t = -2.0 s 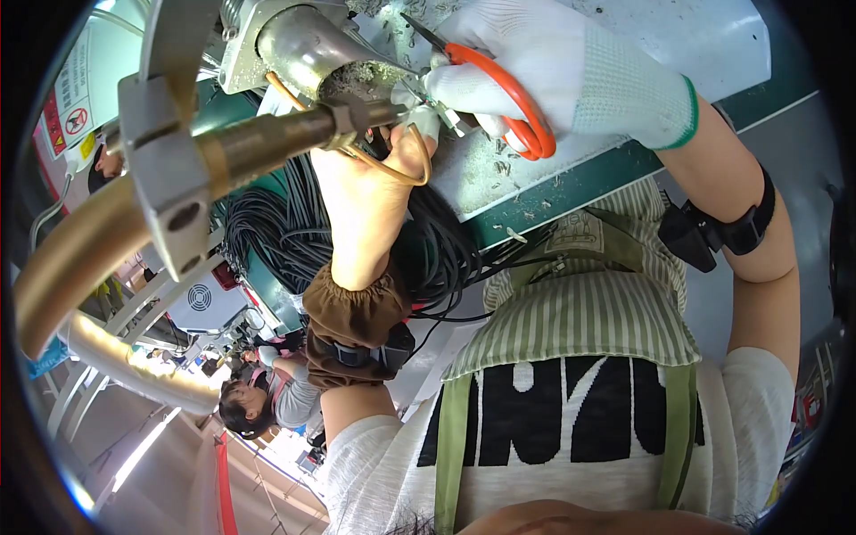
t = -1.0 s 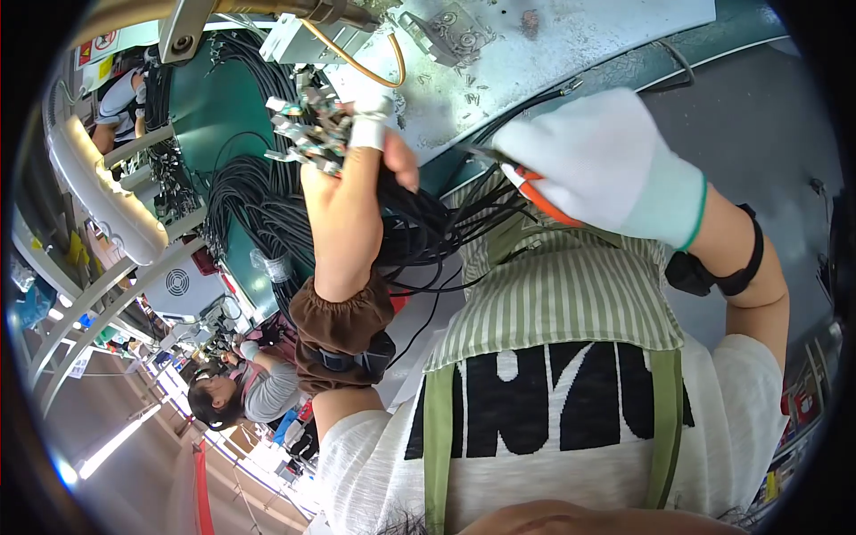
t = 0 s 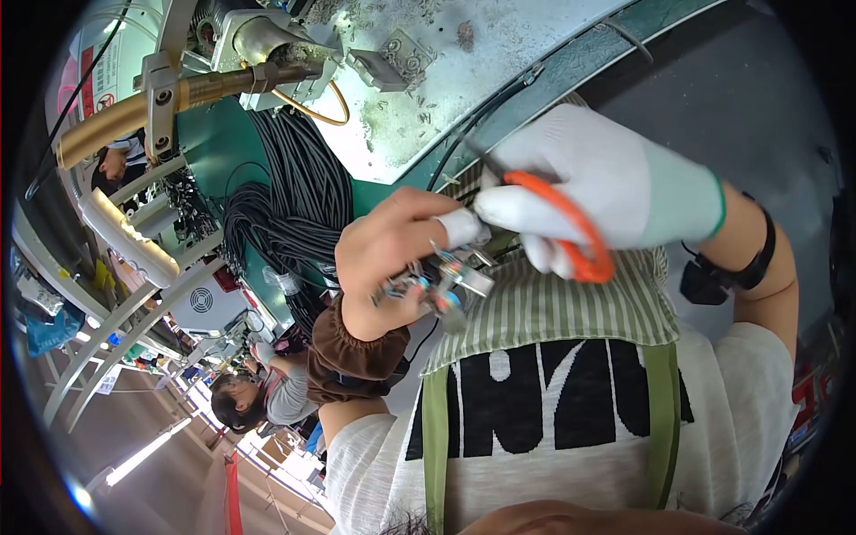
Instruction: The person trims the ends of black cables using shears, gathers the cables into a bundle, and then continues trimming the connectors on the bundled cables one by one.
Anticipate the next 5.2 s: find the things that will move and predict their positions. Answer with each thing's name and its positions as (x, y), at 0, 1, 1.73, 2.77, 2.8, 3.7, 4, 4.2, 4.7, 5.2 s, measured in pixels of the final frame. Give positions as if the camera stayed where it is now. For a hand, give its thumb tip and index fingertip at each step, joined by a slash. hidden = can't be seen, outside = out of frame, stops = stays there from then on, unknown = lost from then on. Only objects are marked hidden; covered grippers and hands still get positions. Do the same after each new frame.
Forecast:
orange-handled shears: (542, 197) (522, 223) (529, 226) (508, 199) (516, 187) (453, 44) (460, 50) (461, 45) (437, 58) (480, 156)
bundle of black cables with connectors: (425, 274) (385, 207) (387, 207) (360, 193) (397, 235) (404, 207) (414, 204) (418, 204) (390, 198) (368, 231)
left hand: (461, 247)/(451, 218) (464, 196)/(427, 169) (463, 185)/(427, 166) (419, 184)/(408, 173) (400, 178)/(395, 169) (393, 94)/(376, 110) (408, 102)/(393, 107) (409, 99)/(399, 110) (338, 119)/(362, 130) (442, 221)/(423, 190)
right hand: (508, 198)/(527, 200) (538, 205)/(524, 177) (534, 204)/(537, 188) (470, 194)/(494, 182) (469, 184)/(495, 173) (432, 81)/(443, 67) (442, 71)/(445, 55) (439, 87)/(452, 78) (414, 79)/(446, 68) (450, 171)/(475, 144)

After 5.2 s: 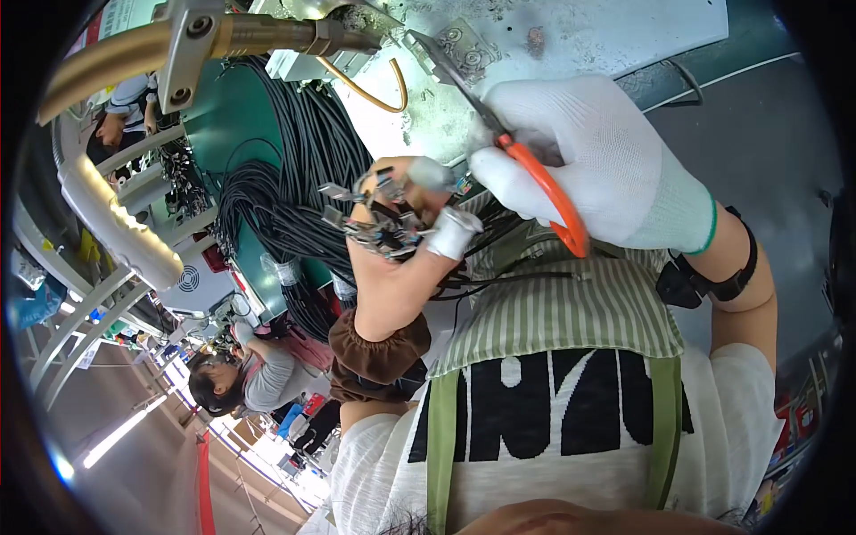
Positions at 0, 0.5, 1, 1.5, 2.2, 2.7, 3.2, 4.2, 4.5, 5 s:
orange-handled shears: (522, 158) (569, 179) (527, 212) (543, 232) (542, 139) (474, 58) (472, 54) (554, 135) (509, 174) (559, 178)
bundle of black cables with connectors: (391, 225) (454, 268) (388, 202) (398, 208) (407, 230) (414, 196) (415, 202) (383, 192) (408, 203) (439, 268)
left hand: (470, 220)/(455, 186) (491, 235)/(496, 209) (463, 183)/(440, 157) (469, 188)/(446, 157) (381, 155)/(377, 145) (393, 94)/(393, 103) (408, 97)/(399, 103) (421, 193)/(429, 173) (467, 211)/(459, 177) (479, 228)/(478, 192)
right hand: (490, 169)/(516, 145) (530, 229)/(530, 207) (547, 174)/(533, 150) (524, 212)/(525, 191) (494, 139)/(509, 132) (454, 77)/(462, 61) (469, 93)/(474, 74) (524, 130)/(536, 116) (477, 177)/(493, 157) (520, 203)/(541, 210)

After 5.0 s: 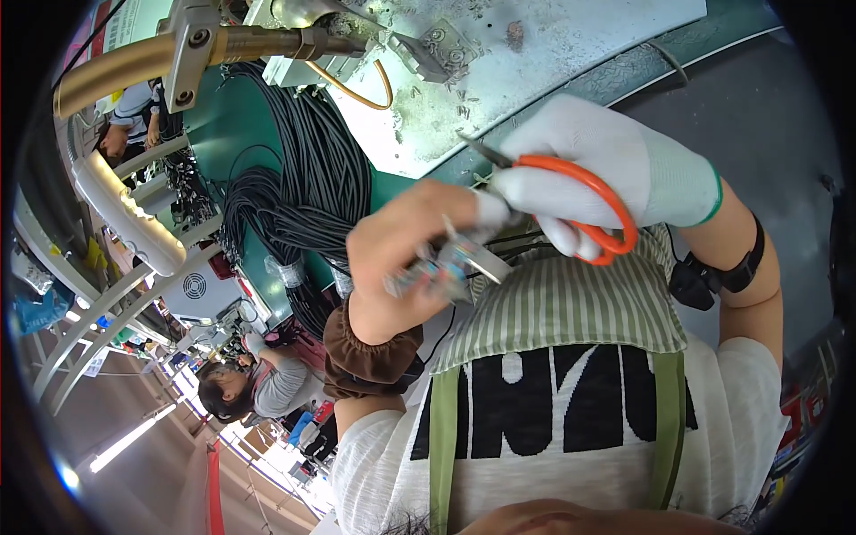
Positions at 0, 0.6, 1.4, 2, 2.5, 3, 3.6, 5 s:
orange-handled shears: (554, 174) (518, 218) (503, 212) (480, 71) (476, 64) (477, 70) (465, 54) (564, 243)
bundle of black cables with connectors: (439, 265) (366, 209) (382, 202) (411, 203) (412, 206) (416, 213) (417, 200) (370, 215)
left hand: (477, 226)/(475, 190) (446, 192)/(420, 155) (455, 186)/(423, 163) (379, 102)/(378, 115) (404, 99)/(403, 117) (406, 111)/(410, 134) (403, 100)/(406, 97) (425, 227)/(437, 211)
right hand: (515, 199)/(538, 206) (518, 176)/(503, 144) (499, 172)/(503, 161) (455, 68)/(465, 60) (454, 100)/(467, 84) (460, 101)/(460, 83) (447, 76)/(444, 63) (526, 274)/(566, 287)

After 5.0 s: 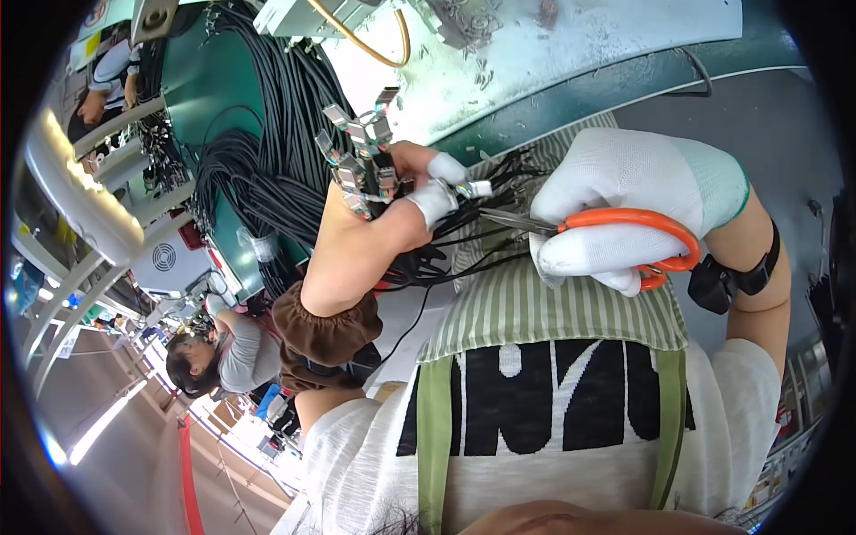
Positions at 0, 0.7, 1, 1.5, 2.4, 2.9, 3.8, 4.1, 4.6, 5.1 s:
orange-handled shears: (595, 223) (572, 199) (607, 212) (622, 102) (651, 129) (634, 114) (631, 212) (587, 211) (548, 200) (557, 201)
bundle of black cables with connectors: (372, 174) (406, 183) (405, 212) (412, 174) (464, 189) (479, 195) (395, 206) (390, 209) (395, 176) (406, 171)
left hand: (434, 193)/(449, 176) (459, 207)/(474, 185) (383, 137)/(410, 121) (458, 150)/(473, 131) (483, 100)/(485, 76) (496, 125)/(491, 81) (530, 265)/(559, 258) (529, 268)/(543, 253) (478, 169)/(453, 126) (485, 161)/(446, 118)
right hand: (554, 253)/(590, 272) (538, 226)/(555, 228) (573, 219)/(594, 197) (535, 125)/(547, 110) (601, 149)/(610, 178) (579, 109)/(597, 153) (582, 223)/(617, 263) (553, 247)/(565, 239) (547, 172)/(550, 143) (530, 177)/(531, 151)

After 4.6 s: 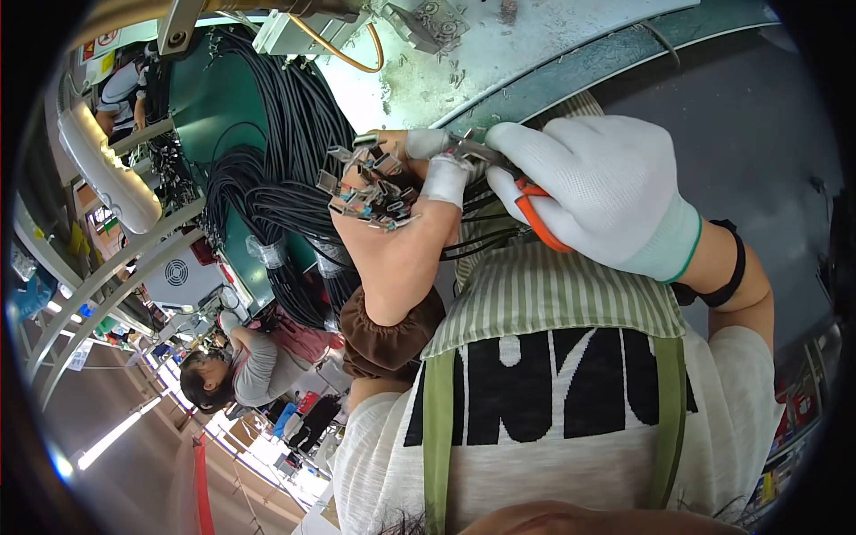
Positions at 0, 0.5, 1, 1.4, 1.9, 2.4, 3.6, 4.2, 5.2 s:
orange-handled shears: (526, 198) (532, 199) (538, 180) (522, 52) (477, 26) (480, 36) (541, 137) (527, 183) (541, 209)
bundle of black cables with connectors: (377, 190) (387, 184) (373, 179) (394, 184) (404, 176) (413, 187) (404, 215) (400, 194) (407, 211)
left hand: (453, 176)/(427, 138) (460, 168)/(419, 131) (454, 150)/(427, 127) (349, 94)/(358, 105) (396, 67)/(393, 97) (408, 76)/(389, 98) (471, 199)/(435, 145) (459, 184)/(444, 157) (461, 191)/(425, 142)
right hand: (524, 171)/(521, 144) (504, 178)/(501, 154) (491, 190)/(509, 189) (473, 52)/(498, 72) (451, 55)/(465, 40) (462, 64)/(460, 51) (492, 156)/(519, 176) (510, 173)/(506, 134) (516, 189)/(516, 175)

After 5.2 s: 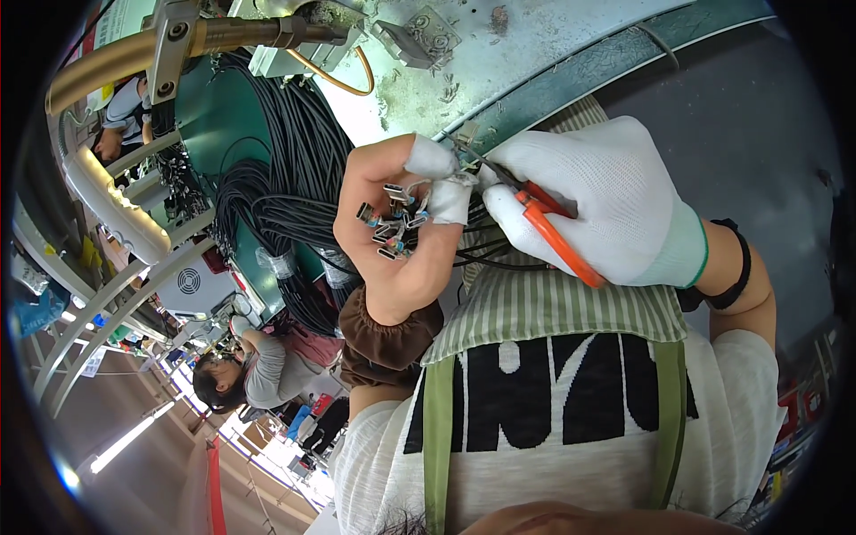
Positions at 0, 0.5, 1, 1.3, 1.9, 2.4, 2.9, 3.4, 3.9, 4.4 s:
orange-handled shears: (535, 214) (534, 208) (529, 179) (505, 75) (468, 39) (469, 40) (575, 68) (528, 182) (572, 170) (514, 199)
bundle of black cables with connectors: (401, 221) (399, 213) (387, 166) (404, 195) (406, 192) (411, 192) (390, 197) (392, 204) (442, 257) (371, 204)
single black cable: hidden hidden hidden hidden hidden hidden (474, 92) (497, 93) stops
left hand: (454, 198)/(417, 151) (464, 182)/(423, 136) (436, 148)/(428, 133) (366, 107)/(369, 114) (396, 84)/(385, 101) (411, 86)/(398, 100) (332, 131)/(352, 126) (451, 201)/(449, 168) (461, 203)/(458, 173) (437, 184)/(408, 156)
right hand: (509, 195)/(508, 180) (507, 194)/(512, 173) (485, 190)/(505, 186) (459, 86)/(489, 81) (418, 53)/(449, 56) (429, 55)/(454, 54) (531, 67)/(562, 63) (487, 163)/(508, 139) (519, 183)/(532, 214) (519, 164)/(503, 136)

